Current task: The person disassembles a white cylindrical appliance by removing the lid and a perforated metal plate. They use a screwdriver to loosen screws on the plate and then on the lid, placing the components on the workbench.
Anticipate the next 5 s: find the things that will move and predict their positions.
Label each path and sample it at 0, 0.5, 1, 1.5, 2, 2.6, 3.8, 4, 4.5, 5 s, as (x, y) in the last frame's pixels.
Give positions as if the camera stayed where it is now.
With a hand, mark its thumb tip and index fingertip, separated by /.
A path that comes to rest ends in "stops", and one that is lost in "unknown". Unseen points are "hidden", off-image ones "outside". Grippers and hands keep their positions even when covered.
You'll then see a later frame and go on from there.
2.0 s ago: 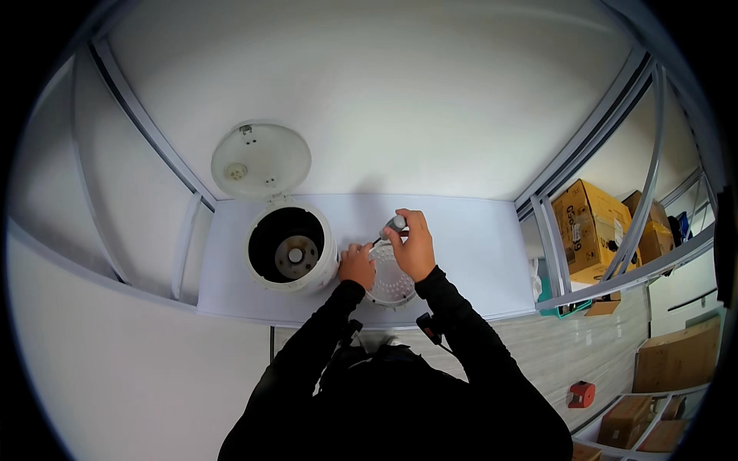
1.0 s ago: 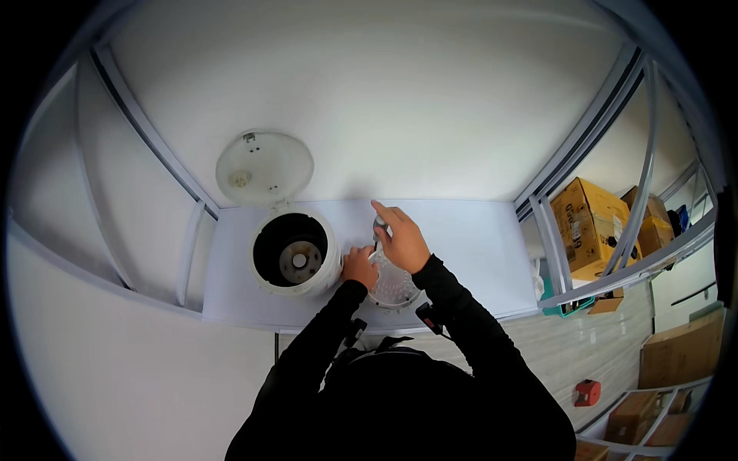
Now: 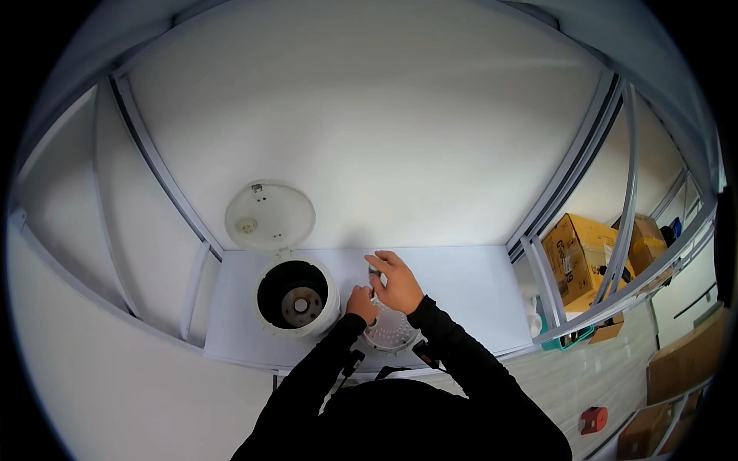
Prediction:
grey-handled screwdriver: (375, 274) (375, 276) (376, 276) (376, 276) (376, 276) (401, 265) (420, 274) (421, 274) (412, 278) (380, 297)
left hand: (376, 305)/(372, 296) (372, 297)/(370, 294) (373, 297)/(372, 293) (374, 296)/(372, 293) (375, 296)/(372, 293) (375, 295)/(373, 292) (377, 302)/(371, 301) (376, 302)/(370, 301) (366, 311)/(360, 302) (357, 331)/(351, 322)
right hand: (368, 276)/(368, 258) (374, 276)/(371, 257) (372, 278)/(368, 258) (372, 276)/(371, 256) (376, 277)/(373, 252) (407, 262)/(412, 240) (426, 271)/(431, 254) (424, 273)/(430, 256) (409, 279)/(418, 258) (374, 301)/(379, 284)

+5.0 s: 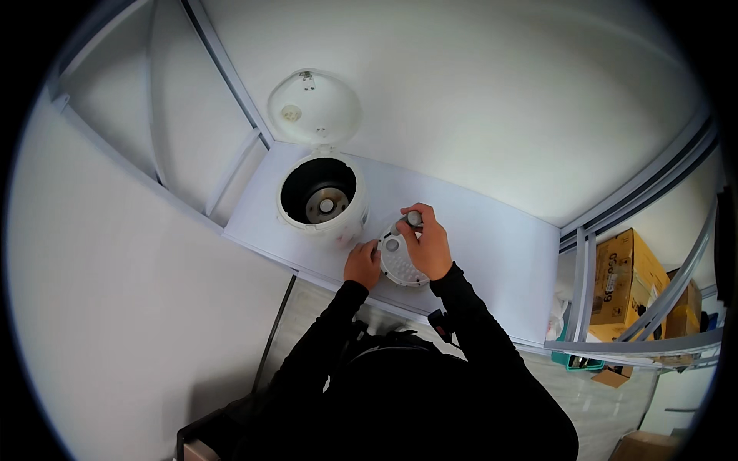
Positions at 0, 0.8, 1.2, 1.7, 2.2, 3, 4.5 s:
grey-handled screwdriver: (408, 221) (401, 220) (397, 218) (391, 218) (384, 221) (386, 218) (386, 216)
left hand: (378, 252)/(376, 241) (381, 252)/(379, 241) (381, 252)/(379, 241) (381, 253)/(379, 241) (381, 251)/(379, 239) (386, 242)/(381, 237) (392, 247)/(388, 239)
right hand: (400, 223)/(412, 208) (391, 223)/(403, 205) (387, 221)/(400, 203) (380, 223)/(393, 205) (383, 222)/(380, 197) (387, 214)/(387, 197) (384, 213)/(389, 197)

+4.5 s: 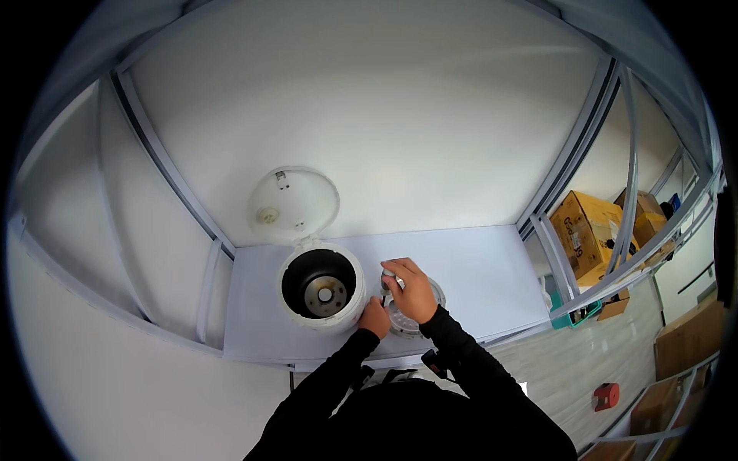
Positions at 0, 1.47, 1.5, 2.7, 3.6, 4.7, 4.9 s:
grey-handled screwdriver: (386, 282) (392, 278) (395, 276) (423, 270) (437, 280) (431, 315) (427, 317)
left hand: (387, 308)/(380, 303) (387, 305)/(380, 302) (387, 305)/(381, 302) (389, 315)/(389, 314) (392, 317)/(389, 316) (400, 331)/(398, 326) (401, 331)/(398, 326)
right hand: (383, 281)/(382, 266) (394, 281)/(393, 256) (396, 279)/(396, 255) (430, 270)/(433, 249) (436, 280)/(451, 258) (426, 317)/(438, 299) (423, 321)/(434, 303)

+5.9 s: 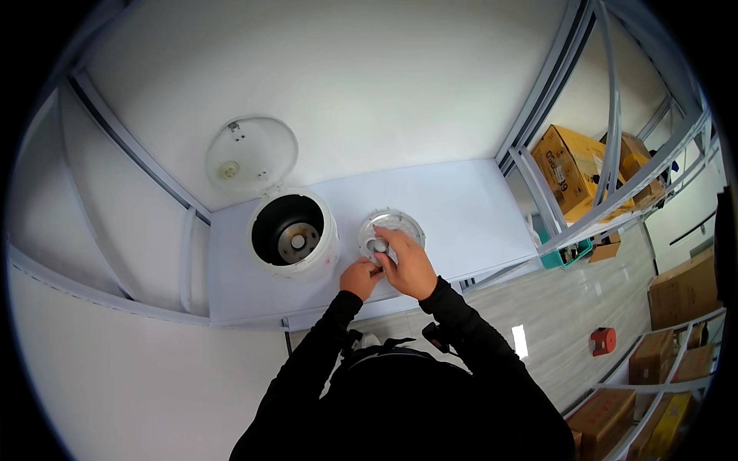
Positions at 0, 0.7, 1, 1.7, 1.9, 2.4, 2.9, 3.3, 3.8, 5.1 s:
grey-handled screwdriver: (379, 248) (377, 245) (376, 251) (374, 254) (381, 247) (381, 245) (393, 236) (413, 229) (419, 223) (428, 244)
left hand: (383, 273)/(378, 271) (384, 275)/(382, 272) (384, 274)/(381, 270) (384, 275)/(383, 270) (385, 275)/(384, 271) (386, 273)/(383, 270) (385, 269)/(383, 265) (384, 266)/(385, 265) (383, 264)/(382, 267) (384, 280)/(364, 247)
right hand: (375, 258)/(374, 235) (377, 253)/(370, 232) (380, 257)/(371, 235) (377, 257)/(370, 234) (377, 252)/(375, 227) (381, 251)/(381, 220) (394, 238)/(402, 210) (412, 229)/(424, 205) (420, 224)/(430, 201) (420, 247)/(424, 231)

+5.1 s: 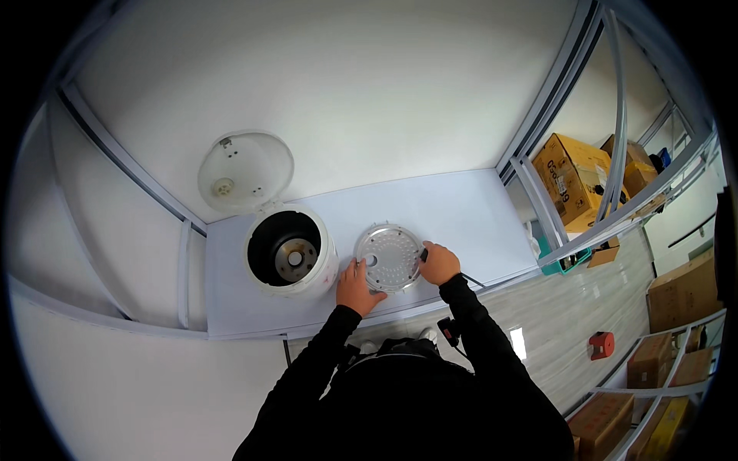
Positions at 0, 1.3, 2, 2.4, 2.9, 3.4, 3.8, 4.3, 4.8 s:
grey-handled screwdriver: (428, 257) (480, 248) (476, 225) (430, 218) (304, 229) (294, 232) stops
round perforated metal plate: (389, 257) (453, 248) stops
left hand: (383, 294)/(362, 261) (450, 281)/(433, 257) (444, 266)/(429, 244) (407, 231)/(406, 228) (306, 225)/(313, 233) (298, 230)/(297, 216) (297, 229)/(297, 216) (298, 230)/(298, 216) (291, 225)/(299, 217)
right hand: (420, 261)/(424, 244) (474, 253)/(477, 244) (469, 231)/(471, 218) (432, 243)/(432, 219) (312, 256)/(310, 229) (293, 256)/(295, 230) (291, 253)/(296, 229) (292, 253)/(296, 229) (293, 253)/(288, 227)

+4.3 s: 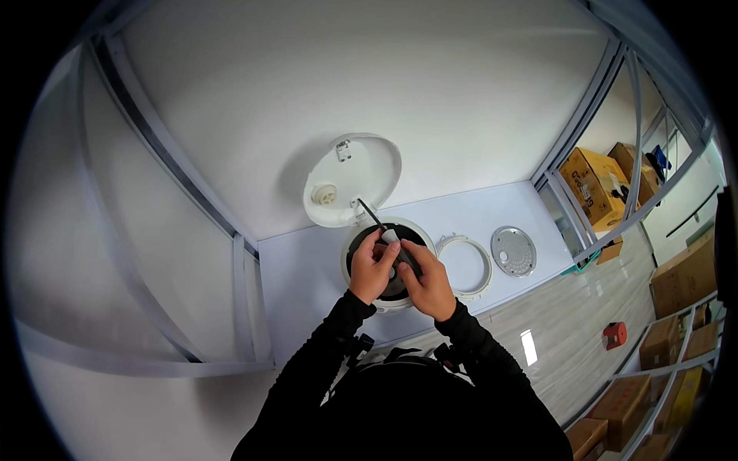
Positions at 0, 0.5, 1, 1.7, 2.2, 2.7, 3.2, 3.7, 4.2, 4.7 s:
left hand: (396, 243)/(385, 229) (389, 238)/(388, 230) (389, 239)/(389, 230) (394, 234)/(395, 222) (388, 233)/(387, 218) (399, 237)/(398, 224) (398, 232)/(398, 221) (397, 232)/(396, 223) stops
right hand: (403, 266)/(404, 242) (401, 266)/(400, 239) (399, 263)/(403, 243) (407, 265)/(413, 239) (410, 262)/(413, 241) (426, 249)/(419, 248) (421, 250)/(424, 235) (416, 255)/(421, 236) (425, 249)/(421, 240) (420, 249)/(417, 239)

